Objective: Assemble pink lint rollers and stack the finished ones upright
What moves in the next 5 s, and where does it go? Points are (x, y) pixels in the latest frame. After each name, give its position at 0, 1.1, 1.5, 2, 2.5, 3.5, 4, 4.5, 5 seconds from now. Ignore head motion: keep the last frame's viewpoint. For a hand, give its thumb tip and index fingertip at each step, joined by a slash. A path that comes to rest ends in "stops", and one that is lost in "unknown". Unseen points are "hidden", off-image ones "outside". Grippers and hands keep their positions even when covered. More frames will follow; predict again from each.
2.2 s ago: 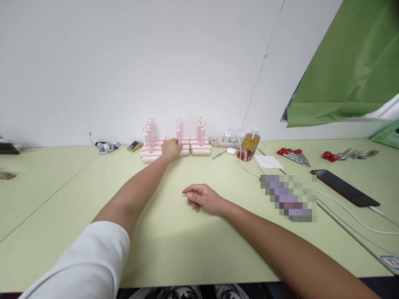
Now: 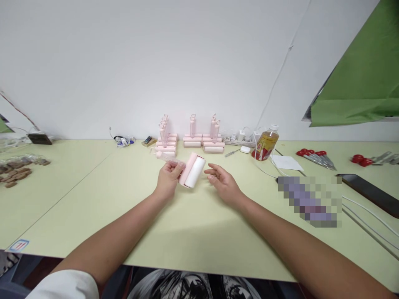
pink roller head frame: (188, 169) (201, 199) stops
clear handle with heart loop: (170, 161) (191, 226) (186, 226) (191, 226) stops
white adhesive roll: (195, 172) (199, 186) (197, 185) (207, 177) (205, 184) (217, 165) (216, 169) (214, 171) (211, 174)
round pink end cap: hidden hidden hidden hidden (194, 181) (189, 171) hidden hidden hidden
round pink end cap: hidden hidden hidden hidden hidden hidden (202, 179) (194, 177) (196, 184)
left hand: (185, 163)/(181, 166) (196, 186)/(188, 181) (194, 185)/(185, 179) (194, 184)/(189, 181) (193, 184)/(196, 178) (188, 172)/(191, 171) (207, 184)/(205, 176) (199, 183)/(201, 175) (194, 182)/(195, 184)
right hand: (208, 176)/(206, 165) (198, 191)/(191, 186) (195, 188)/(188, 182) (206, 183)/(202, 169) (204, 189)/(198, 177) (216, 165)/(214, 164) (215, 167)/(209, 167) (209, 172)/(207, 171) (202, 178)/(206, 175)

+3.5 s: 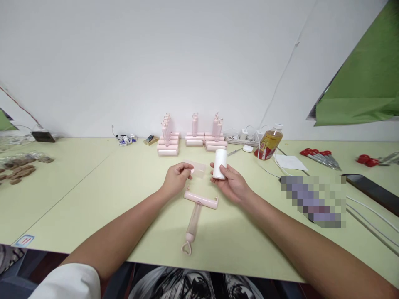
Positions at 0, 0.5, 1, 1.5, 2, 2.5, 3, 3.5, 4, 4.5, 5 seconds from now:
pink roller head frame: (201, 199) (201, 199) (201, 199) (201, 199) (201, 199) (201, 199) (200, 199) (201, 191) (191, 179) (194, 187) (196, 194)
clear handle with heart loop: (193, 224) (193, 224) (193, 224) (193, 224) (193, 224) (193, 224) (193, 224) (199, 219) (205, 184) (206, 188) (206, 193)
white adhesive roll: (220, 164) (219, 168) (217, 170) (214, 173) (219, 168) (214, 163) stops
round pink end cap: (191, 170) hidden hidden hidden (193, 181) (193, 181) hidden hidden hidden hidden hidden
round pink end cap: hidden (208, 178) (200, 176) (199, 183) (202, 188) stops
left hand: (190, 170)/(193, 170) (209, 183)/(207, 175) (202, 181)/(204, 174) (196, 181)/(198, 183) (183, 174)/(188, 172) (186, 168)/(190, 165) (191, 185)/(196, 188) (199, 191)/(195, 195) (194, 175)/(195, 172) (198, 187)/(199, 185) (201, 193)/(198, 190)
right hand: (219, 164)/(217, 163) (217, 166)/(212, 166) (212, 171)/(209, 170) (204, 177)/(208, 174) (214, 175)/(218, 170) (218, 173)/(219, 163) (204, 189)/(200, 193) (215, 171)/(214, 174) (206, 191)/(204, 190) (209, 190)/(203, 190) (206, 195)/(206, 199)

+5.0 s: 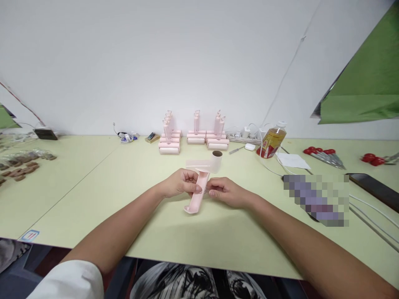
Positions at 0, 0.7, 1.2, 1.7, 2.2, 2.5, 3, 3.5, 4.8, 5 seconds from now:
pink roller head frame: (198, 191) (200, 187) (189, 164) (196, 168) (200, 176) stops
clear handle with heart loop: (208, 190) (209, 187) (197, 197) (189, 197) (185, 208) (186, 203) (192, 191) (202, 170) hidden hidden
left hand: (203, 190)/(200, 187) (206, 188)/(202, 184) (189, 166)/(191, 162) (191, 167)/(194, 166) (194, 174)/(196, 176) (194, 174)/(193, 178) (194, 176)/(195, 179) (192, 171)/(190, 168) (183, 160)/(181, 160) (188, 163)/(185, 167)
right hand: (208, 193)/(208, 197) (209, 189)/(214, 195) (199, 201)/(200, 200) (191, 200)/(194, 199) (187, 212)/(190, 209) (188, 206)/(190, 205) (193, 195)/(198, 196) (213, 169)/(216, 174) (225, 174)/(224, 174) (221, 171)/(221, 173)

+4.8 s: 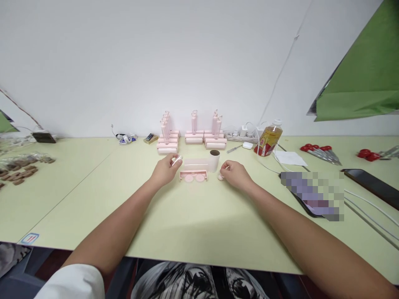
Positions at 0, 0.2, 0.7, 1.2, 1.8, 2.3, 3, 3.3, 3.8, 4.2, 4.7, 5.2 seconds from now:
pink roller head frame: (193, 175) (193, 175) (193, 175) (193, 175) (193, 175) (193, 175) (208, 172) stops
clear handle with heart loop: hidden hidden (215, 173) (205, 168) (230, 155) (220, 165) (228, 164) stops
translucent pink roller cover: (196, 164) (196, 164) (196, 164) (196, 164) (196, 164) (202, 164) (208, 163) (210, 163) (205, 161) stops
round pink end cap: (199, 178) (199, 178) (199, 178) (199, 178) (199, 178) (199, 178) (199, 178) (207, 178) (211, 178) stops
left hand: (181, 160)/(179, 160) (186, 163)/(184, 167) (180, 161)/(185, 159) (197, 174)/(196, 169) (185, 161)/(179, 153) (193, 154)/(191, 150) (202, 190)/(203, 160) (208, 184)/(207, 160) (201, 150)/(197, 141) (195, 136)/(190, 127) (192, 147)/(192, 138) (187, 137)/(179, 111)
right hand: (223, 173)/(222, 173) (219, 170)/(220, 172) (216, 168)/(217, 172) (213, 171)/(211, 163) (223, 164)/(224, 166) (219, 173)/(221, 173) (223, 173)/(223, 171) (229, 172)/(228, 163) (233, 171)/(232, 161) (235, 166)/(234, 160) (238, 160)/(237, 159) (229, 157)/(232, 141)

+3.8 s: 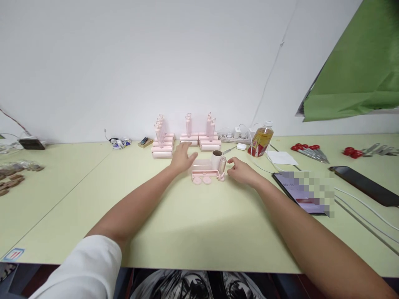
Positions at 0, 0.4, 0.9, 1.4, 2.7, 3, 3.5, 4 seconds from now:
pink lint roller with heart handle: (188, 139) (189, 138) (190, 143) (189, 133) (197, 167) (199, 194) (200, 200) (201, 199)
translucent pink roller cover: (191, 144) (191, 143) (191, 147) (186, 143) (171, 167) stops
white adhesive roll: hidden hidden hidden hidden (189, 165) (198, 182) (198, 187) (191, 174)
left hand: (196, 153)/(192, 144) (190, 139)/(185, 130) (187, 150)/(188, 141) (181, 141)/(173, 115) (196, 167)/(195, 163) (200, 193)/(204, 187) (199, 198)/(204, 190) (196, 182)/(198, 167)
right hand: (229, 172)/(227, 163) (231, 168)/(229, 162) (232, 162)/(232, 161) (223, 160)/(226, 144) (218, 177)/(215, 164) (214, 177)/(212, 171) (207, 192)/(216, 184) (208, 187)/(212, 185)

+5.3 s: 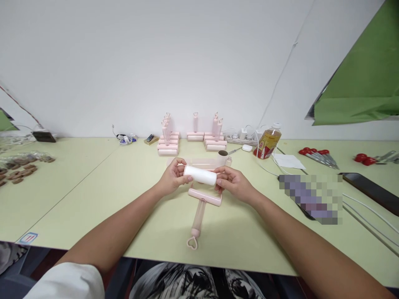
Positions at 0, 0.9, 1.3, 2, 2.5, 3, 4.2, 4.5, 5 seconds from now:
white adhesive roll: (201, 175) (201, 173) (198, 168) (204, 174) (210, 177) (208, 219) (210, 195) (210, 195) (203, 180)
round pink end cap: (185, 172) (183, 171) (179, 170) (185, 173) (189, 173) (197, 196) (174, 178) stops
round pink end cap: (217, 179) (219, 175) (222, 173) (223, 174) (227, 171) (208, 191) (179, 176) (181, 179) (181, 180)
left hand: (194, 179)/(185, 167) (196, 176)/(181, 167) (192, 171)/(180, 166) (195, 176)/(188, 171) (193, 168)/(192, 167) (210, 197)/(209, 194) (179, 182)/(178, 179) (179, 183)/(180, 185) (195, 188)/(197, 177)
right hand: (214, 182)/(213, 174) (216, 177)/(213, 168) (220, 169)/(221, 172) (218, 172)/(211, 172) (222, 171)/(219, 175) (204, 192)/(212, 202) (214, 174)/(216, 184) (214, 174)/(215, 185) (216, 172)/(212, 174)

